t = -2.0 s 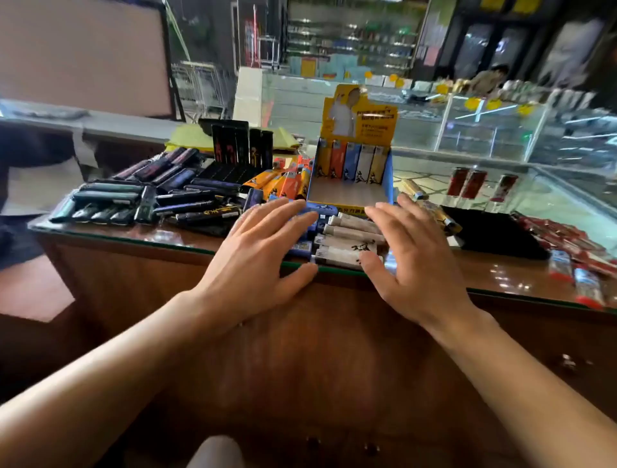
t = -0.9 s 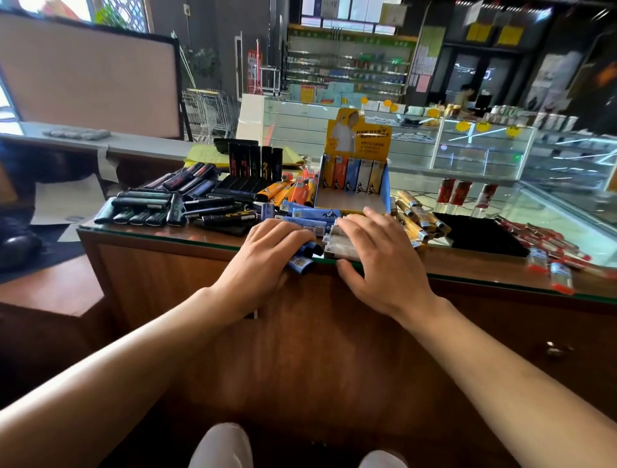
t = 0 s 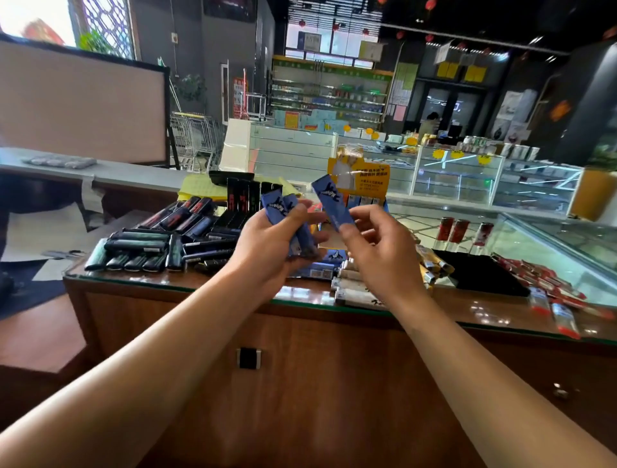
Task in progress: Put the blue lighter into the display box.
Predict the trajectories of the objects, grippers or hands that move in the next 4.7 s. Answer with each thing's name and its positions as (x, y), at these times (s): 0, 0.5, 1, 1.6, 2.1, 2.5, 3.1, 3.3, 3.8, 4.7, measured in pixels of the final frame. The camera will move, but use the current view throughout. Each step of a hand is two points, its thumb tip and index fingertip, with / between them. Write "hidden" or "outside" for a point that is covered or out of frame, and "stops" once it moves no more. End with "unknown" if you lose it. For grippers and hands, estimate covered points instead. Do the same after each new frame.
blue lighter: (333, 203) (356, 186) (381, 165) (360, 195) (353, 201) (357, 194) (357, 194) (357, 194) (357, 194) hidden
blue lighter: (300, 225) (319, 193) (333, 181) (333, 171) (335, 173) (347, 181) (347, 185) (351, 197) (358, 206) (353, 210)
blue lighter: (277, 210) (306, 191) (323, 179) (321, 171) (319, 175) (329, 181) (321, 174) (327, 179) (331, 180) (334, 185)
left hand: (305, 204)/(311, 208) (329, 207)/(329, 201) (348, 187)/(345, 191) (333, 187)/(334, 180) (334, 186)/(332, 183) (347, 197)/(339, 196) (342, 187)/(336, 185) (346, 193)/(341, 191) (329, 191)/(333, 186) (337, 191)/(339, 180)
right hand: (340, 220)/(340, 217) (365, 187)/(370, 173) (381, 168)/(395, 154) (363, 199)/(366, 189) (356, 205)/(356, 192) (359, 176)/(354, 159) (345, 194)/(348, 164) (352, 185)/(349, 166) (364, 198)/(368, 189) (358, 201)/(361, 191)

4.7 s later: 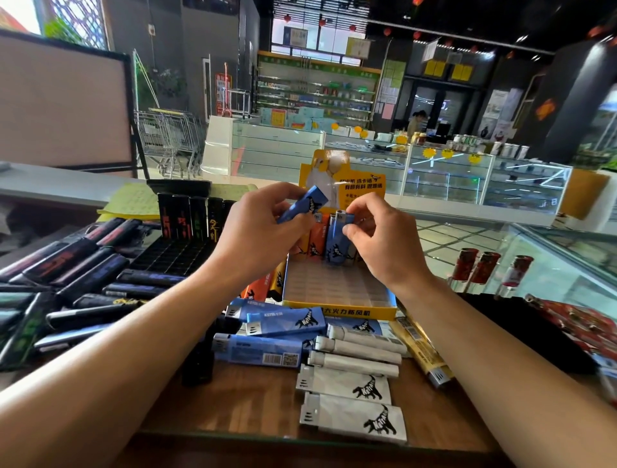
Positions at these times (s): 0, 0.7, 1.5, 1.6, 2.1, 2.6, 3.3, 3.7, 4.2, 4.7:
blue lighter: (336, 237) (335, 242) (338, 252) (338, 252) (338, 252) (338, 252) hidden hidden hidden hidden
blue lighter: (305, 206) (306, 211) (309, 205) (310, 210) (326, 236) (348, 225) (338, 244) (336, 247) (341, 248) (341, 248)
left hand: (310, 214)/(313, 198) (310, 223)/(313, 209) (314, 217)/(308, 205) (312, 214)/(309, 204) (334, 238)/(340, 223) (322, 229)/(328, 210) (328, 249)/(329, 191) (330, 247)/(327, 195) (336, 244)/(341, 204) (400, 428)/(373, 333)
right hand: (344, 225)/(346, 210) (341, 234)/(336, 216) (324, 225)/(330, 218) (320, 234)/(326, 229) (334, 213)/(331, 198) (358, 211)/(357, 194) (336, 232)/(338, 216) (338, 238)/(335, 216) (368, 247)/(362, 230) (415, 339)/(398, 315)

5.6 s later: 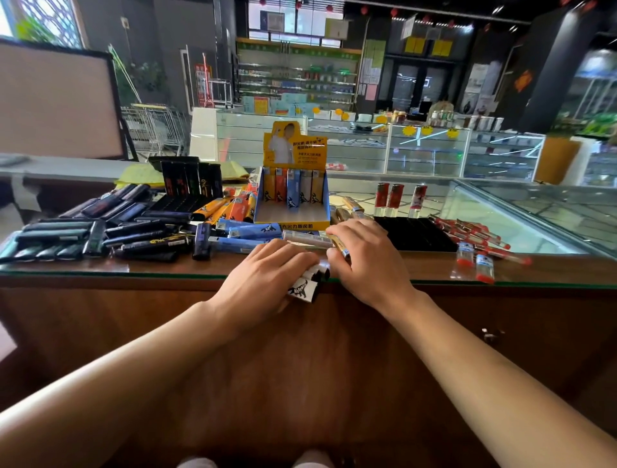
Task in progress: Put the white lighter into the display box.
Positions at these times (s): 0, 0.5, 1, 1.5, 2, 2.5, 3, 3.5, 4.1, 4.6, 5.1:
white lighter: hidden (287, 226) (295, 200) (292, 201) (308, 170) (300, 173) (298, 180) (287, 169) stops
white lighter: hidden (277, 218) (259, 207) (275, 180) (275, 162) (278, 146) (280, 154) (293, 157) (289, 163) (291, 174) (317, 168)
white lighter: (276, 234) (267, 218) (247, 204) (265, 180) (266, 156) (269, 146) (272, 153) (280, 157) (269, 149) (274, 154) (271, 154)
white lighter: (303, 288) (253, 214) (232, 201) (251, 175) (255, 150) (259, 143) (262, 150) (269, 152) (258, 146) (263, 151) (262, 153)
left hand: (299, 284)/(314, 257) (289, 229)/(288, 227) (275, 219)/(269, 208) (287, 196)/(279, 187) (283, 168)/(276, 162) (280, 150)/(279, 149) (282, 159)/(282, 162) (292, 168)/(289, 166) (287, 163)/(281, 156) (289, 164)/(284, 161) (277, 159)/(275, 167)
right hand: (335, 247)/(331, 230) (310, 218)/(303, 206) (317, 194)/(322, 191) (287, 192)/(288, 170) (318, 163)/(324, 153) (309, 172)/(307, 162) (312, 180)/(306, 167) (293, 158)/(291, 141) (288, 169)/(285, 144) (285, 181)/(282, 148) (319, 161)/(314, 141)

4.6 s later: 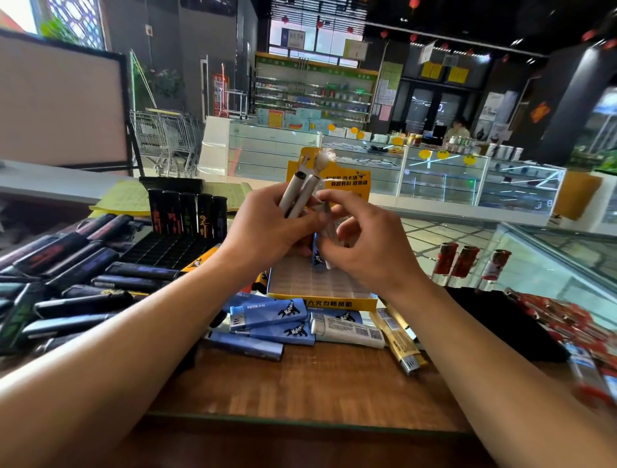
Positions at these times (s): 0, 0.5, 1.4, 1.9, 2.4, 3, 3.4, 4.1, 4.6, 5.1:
white lighter: (328, 227) (363, 218) (341, 239) (338, 243) (338, 243) (338, 243) hidden hidden hidden hidden
white lighter: (304, 196) (299, 193) (308, 201) (318, 213) (326, 229) (354, 226) (344, 240) (340, 245) stops
white lighter: (291, 193) (288, 193) (291, 198) (283, 193) (291, 198) (300, 210) (307, 214) (308, 211) (311, 214) (316, 218)
left hand: (327, 213)/(320, 209) (308, 203)/(304, 214) (314, 221)/(308, 218) (319, 218)/(309, 213) (325, 223)/(313, 221) (317, 215)/(307, 209) (318, 225)/(314, 222) (308, 229)/(307, 209) (318, 226)/(311, 211) (327, 213)/(321, 214)
right hand: (318, 236)/(317, 189) (366, 209)/(363, 181) (345, 230)/(340, 208) (336, 210)/(339, 206) (334, 211)/(326, 186) (366, 206)/(363, 200) (356, 221)/(348, 210) (343, 225)/(343, 218) (330, 215)/(332, 205) (335, 212)/(337, 190)

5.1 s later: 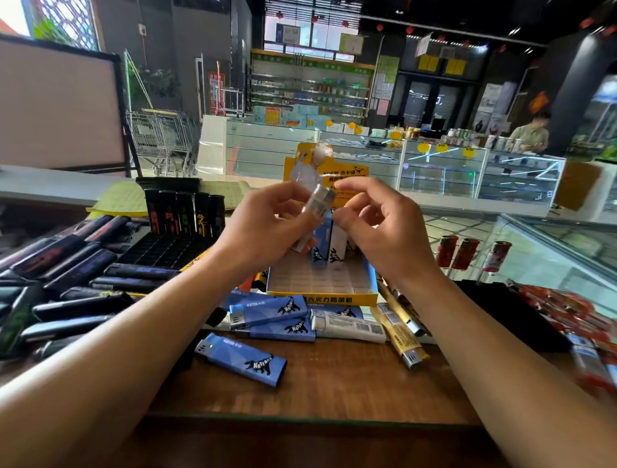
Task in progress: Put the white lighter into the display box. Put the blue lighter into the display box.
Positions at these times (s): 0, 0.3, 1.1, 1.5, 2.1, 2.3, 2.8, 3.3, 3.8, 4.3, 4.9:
white lighter: (313, 214) (330, 210) (342, 238) (342, 238) (341, 238) (340, 244) stops
blue lighter: (269, 310) (269, 310) (269, 310) (269, 310) (269, 310) (269, 310) (269, 310) (269, 310) (266, 323) (262, 339) (265, 301)
blue lighter: (281, 329) (281, 329) (281, 329) (281, 329) (281, 329) (281, 329) (281, 329) (275, 335) (267, 341) (259, 348) (272, 260)
blue lighter: (242, 359) (242, 359) (242, 359) (242, 359) (242, 359) (242, 359) (242, 359) (307, 361) (300, 387) (241, 368) (209, 250)
left hand: (324, 208)/(319, 210) (328, 217)/(331, 209) (316, 223)/(319, 187) (333, 244)/(329, 185) (333, 238)/(324, 187) (326, 239)/(319, 188) (313, 400)/(299, 291) (307, 420)/(299, 336) (299, 429)/(291, 362) (283, 363)/(267, 334) (229, 220)/(248, 235)
right hand: (333, 207)/(334, 185) (338, 205)/(334, 196) (348, 223)/(342, 206) (343, 227)/(343, 208) (338, 235)/(338, 206) (342, 266)/(342, 222) (335, 344)/(337, 298) (342, 348)/(342, 311) (345, 356)/(345, 317) (343, 356)/(343, 316) (264, 327)/(281, 317)

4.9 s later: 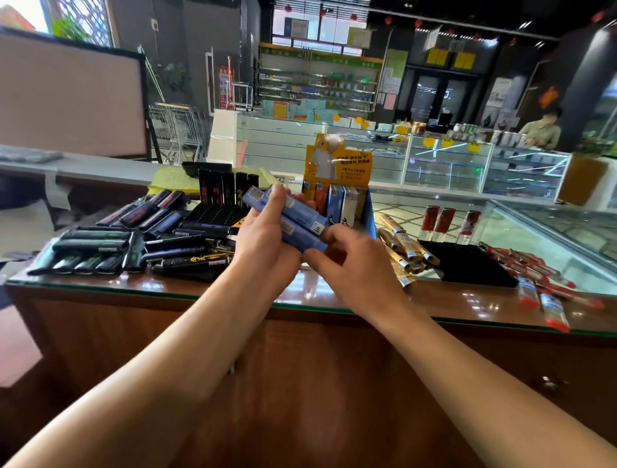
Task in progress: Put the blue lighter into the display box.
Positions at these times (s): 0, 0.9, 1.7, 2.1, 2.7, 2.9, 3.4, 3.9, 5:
blue lighter: (301, 236) (355, 200) (341, 198) (334, 203) (334, 204) (333, 207) (333, 207) hidden hidden
blue lighter: (303, 214) (314, 204) (305, 194) (305, 188) (312, 193) (320, 194) (327, 190) (326, 197) (337, 208)
blue lighter: (264, 203) (306, 192) (297, 172) (293, 172) (301, 177) (307, 182) (298, 170) (306, 176) (306, 178)
left hand: (278, 183)/(289, 194) (334, 215)/(332, 210) (314, 192)/(316, 181) (311, 179)/(312, 175) (315, 184)/(319, 181) (323, 199)/(326, 193) (320, 188)/(320, 179) (324, 190)/(322, 186) (303, 190)/(311, 185)
right hand: (302, 248)/(312, 245) (365, 195)/(360, 174) (350, 190)/(346, 175) (341, 200)/(338, 186) (338, 206)/(336, 185) (340, 185)/(337, 162) (329, 206)/(341, 196) (318, 215)/(325, 165) (341, 200)/(341, 185)

